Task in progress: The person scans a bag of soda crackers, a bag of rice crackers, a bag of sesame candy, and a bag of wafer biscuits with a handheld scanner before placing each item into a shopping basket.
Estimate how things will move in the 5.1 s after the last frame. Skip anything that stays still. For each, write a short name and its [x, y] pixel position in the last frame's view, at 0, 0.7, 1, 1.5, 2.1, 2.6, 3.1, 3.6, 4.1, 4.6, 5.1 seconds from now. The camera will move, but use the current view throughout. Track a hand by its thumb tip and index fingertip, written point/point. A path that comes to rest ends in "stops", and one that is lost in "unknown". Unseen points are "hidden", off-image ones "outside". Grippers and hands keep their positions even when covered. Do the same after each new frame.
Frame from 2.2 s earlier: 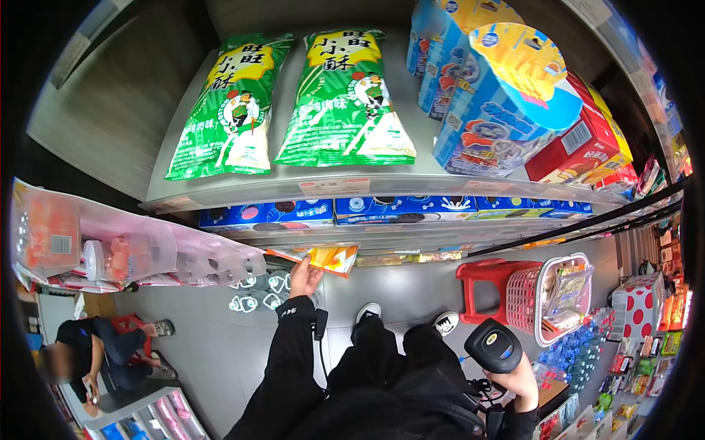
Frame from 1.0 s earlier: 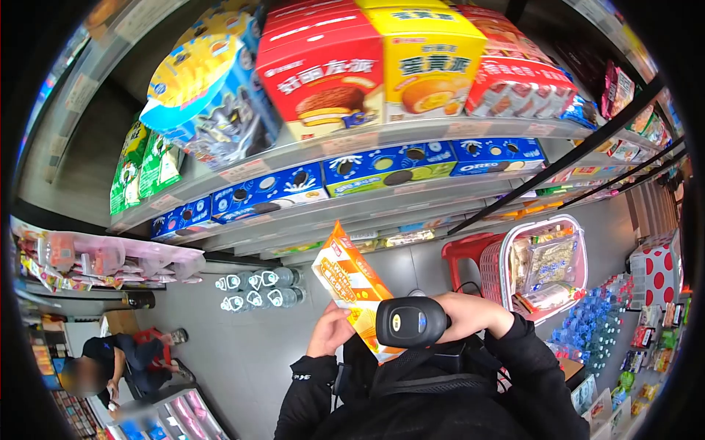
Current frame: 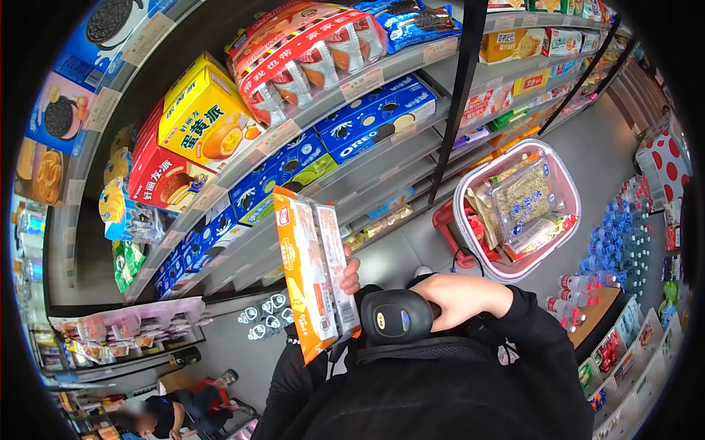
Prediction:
orange and white wafer biscuit pack: [317, 272] [394, 238] [482, 200] [535, 208] [532, 214] stops
black handheld barcode scanner: [397, 316] [444, 266] [528, 241] [539, 294] [489, 262] [348, 298] [316, 325] [310, 334] [295, 346] [352, 344] [504, 304]
left hand: [310, 258]/[349, 255] [380, 210]/[400, 215] [474, 186]/[474, 179] [536, 205]/[533, 189] [436, 213]/[441, 202] [288, 299]/[291, 292] [259, 318]/[258, 310] [264, 321]/[264, 314] [263, 345]/[262, 337] [282, 363]/[284, 355] [345, 307]/[349, 296]
right hand: [426, 329]/[411, 308] [462, 292]/[444, 256] [520, 272]/[523, 235] [526, 313]/[535, 287] [480, 290]/[482, 266] [351, 324]/[350, 310] [322, 346]/[321, 333] [315, 353]/[317, 339] [304, 367]/[301, 356] [363, 372]/[362, 353] [503, 336]/[504, 315]

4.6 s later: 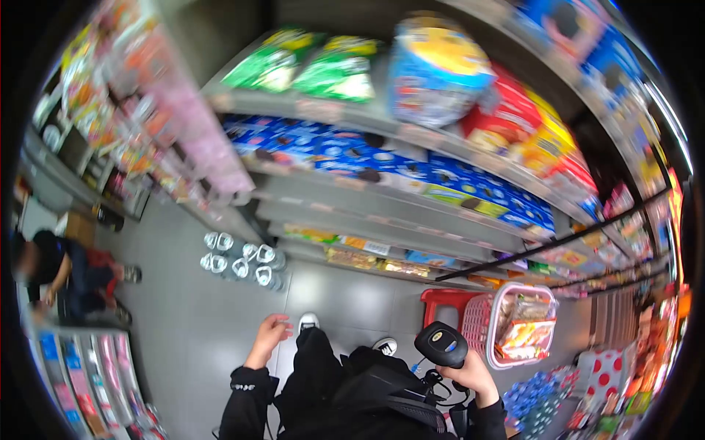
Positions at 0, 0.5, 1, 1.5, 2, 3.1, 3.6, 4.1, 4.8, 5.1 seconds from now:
black handheld barcode scanner: [442, 344] [523, 365] [522, 361] [504, 353] [491, 358] [493, 365] [515, 371] [526, 369] [533, 354] [536, 340]
left hand: [283, 325]/[288, 317] [421, 312]/[422, 305] [444, 318]/[442, 314] [430, 313]/[430, 312] [428, 311]/[428, 310] [444, 318]/[444, 318] [483, 320]/[484, 320] [520, 320]/[521, 318] [526, 312]/[525, 300] [531, 314]/[528, 303]
right hand: [440, 372]/[443, 355] [516, 384]/[518, 372] [518, 376]/[519, 369] [499, 365]/[502, 356] [486, 367]/[487, 361] [490, 373]/[490, 366] [513, 380]/[512, 372] [523, 379]/[526, 365] [532, 366]/[533, 353] [535, 352]/[533, 341]

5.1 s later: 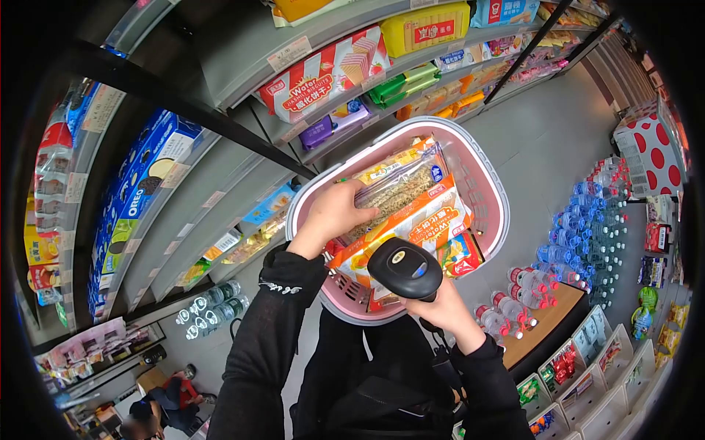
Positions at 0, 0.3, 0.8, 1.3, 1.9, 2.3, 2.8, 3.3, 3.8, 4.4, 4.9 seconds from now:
black handheld barcode scanner: [405, 268] [409, 257] [413, 254] [418, 273] [398, 427] [446, 435] [401, 438] [402, 418] [371, 416] [280, 411] [218, 340]
clear pack of sesame candy: [397, 189] [387, 186] [350, 189] [281, 201] [307, 282] [296, 297] [313, 294] [270, 289] [255, 296] [250, 284] [218, 281]
left hand: [375, 213]/[361, 194] [355, 209]/[343, 182] [312, 223]/[298, 199] [253, 253]/[248, 230] [263, 316]/[289, 279] [313, 333]/[367, 336] [314, 331]/[369, 325] [309, 321]/[363, 317] [268, 317]/[326, 316] [215, 281]/[244, 270] [190, 297]/[204, 284]
right hand: [404, 303]/[404, 270] [404, 292]/[404, 269] [404, 287]/[407, 263] [404, 317]/[410, 268] outside/[380, 397] outside/[444, 432] outside/[407, 435] outside/[394, 417] outside/[361, 405] [284, 439]/[266, 390] [222, 377]/[216, 335]

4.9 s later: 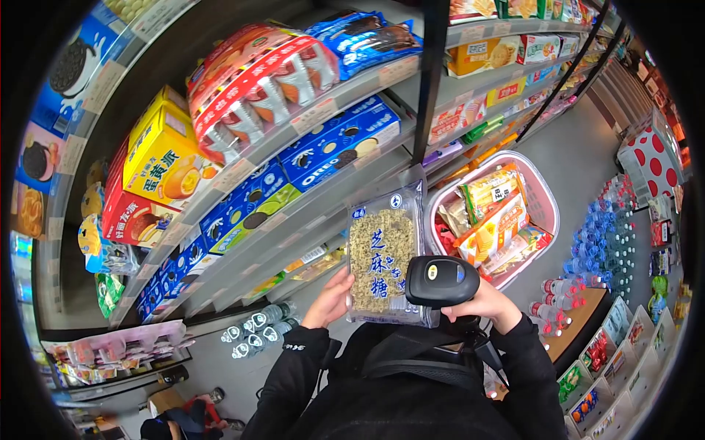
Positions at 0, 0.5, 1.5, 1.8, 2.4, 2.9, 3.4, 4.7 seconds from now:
orange and white wafer biscuit pack: [491, 230] [491, 230] [491, 230] [491, 230] [491, 230] [494, 227] [496, 217] [484, 246]
black handheld barcode scanner: [442, 280] [448, 281] [489, 299] [496, 297] [534, 291] [575, 307] [580, 297] [561, 312]
clear pack of sesame candy: [388, 256] [351, 208] [372, 169] stops
left hand: [351, 274]/[362, 264] [314, 206]/[314, 200] [323, 184]/[321, 171] [326, 175]/[326, 164] [441, 232]/[442, 218] [489, 232]/[474, 220] [492, 227]/[481, 215] [493, 269]/[505, 270]
right hand: [444, 315]/[432, 281] [447, 314]/[444, 272] [484, 327]/[487, 293] [493, 324]/[493, 293] [535, 316]/[532, 288] [572, 329]/[572, 307] [579, 320]/[578, 298] [565, 331]/[564, 303]

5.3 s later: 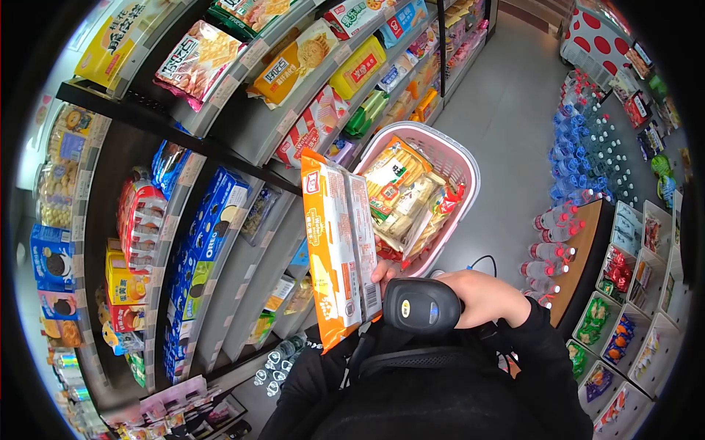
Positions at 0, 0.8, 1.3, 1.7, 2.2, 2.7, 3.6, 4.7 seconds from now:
orange and white wafer biscuit pack: [340, 249] [335, 269] [324, 291] [276, 318] [247, 322] [232, 292] [230, 289] [228, 288]
black handheld barcode scanner: [421, 307] [423, 316] [343, 340] [289, 352] [261, 341] [272, 340] [246, 280] [241, 266]
left hand: [351, 256]/[380, 246] [335, 275]/[363, 262] [304, 308]/[316, 294] [262, 340]/[268, 322] [243, 342]/[247, 331] [227, 299]/[230, 294] [219, 313]/[209, 307] [220, 310]/[216, 305]
right hand: [445, 322]/[424, 297] [443, 334]/[417, 302] [361, 362]/[334, 328] [299, 372]/[285, 346] [270, 361]/[261, 338] [281, 359]/[271, 335] [257, 295]/[253, 287] [254, 278]/[253, 272]

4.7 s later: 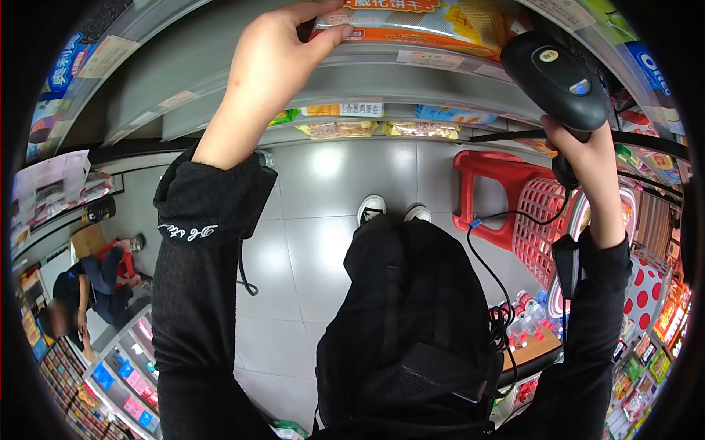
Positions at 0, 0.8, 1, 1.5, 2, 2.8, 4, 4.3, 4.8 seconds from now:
orange and white wafer biscuit pack: [419, 22] [403, 22] [403, 21] [415, 19] [418, 16] [458, 27] stops
black handheld barcode scanner: [554, 79] [554, 80] [554, 79] [558, 79] [562, 81] [553, 363] [591, 344] [594, 340] [593, 338]
left hand: [351, 27]/[334, 8] [269, 39]/[314, 1] [275, 39]/outside [279, 44]/outside [279, 46]/outside [389, 277]/[402, 254] [554, 241]/[567, 200] [553, 244]/[568, 204] [563, 254]/[579, 212]
right hand: [547, 123]/[547, 111] [545, 121]/[545, 108] [544, 122]/[544, 109] [550, 121]/[552, 106] [551, 122]/[552, 104] [552, 390]/[565, 346] [585, 361]/[590, 345] [589, 355]/[593, 342] [589, 352]/[591, 340]

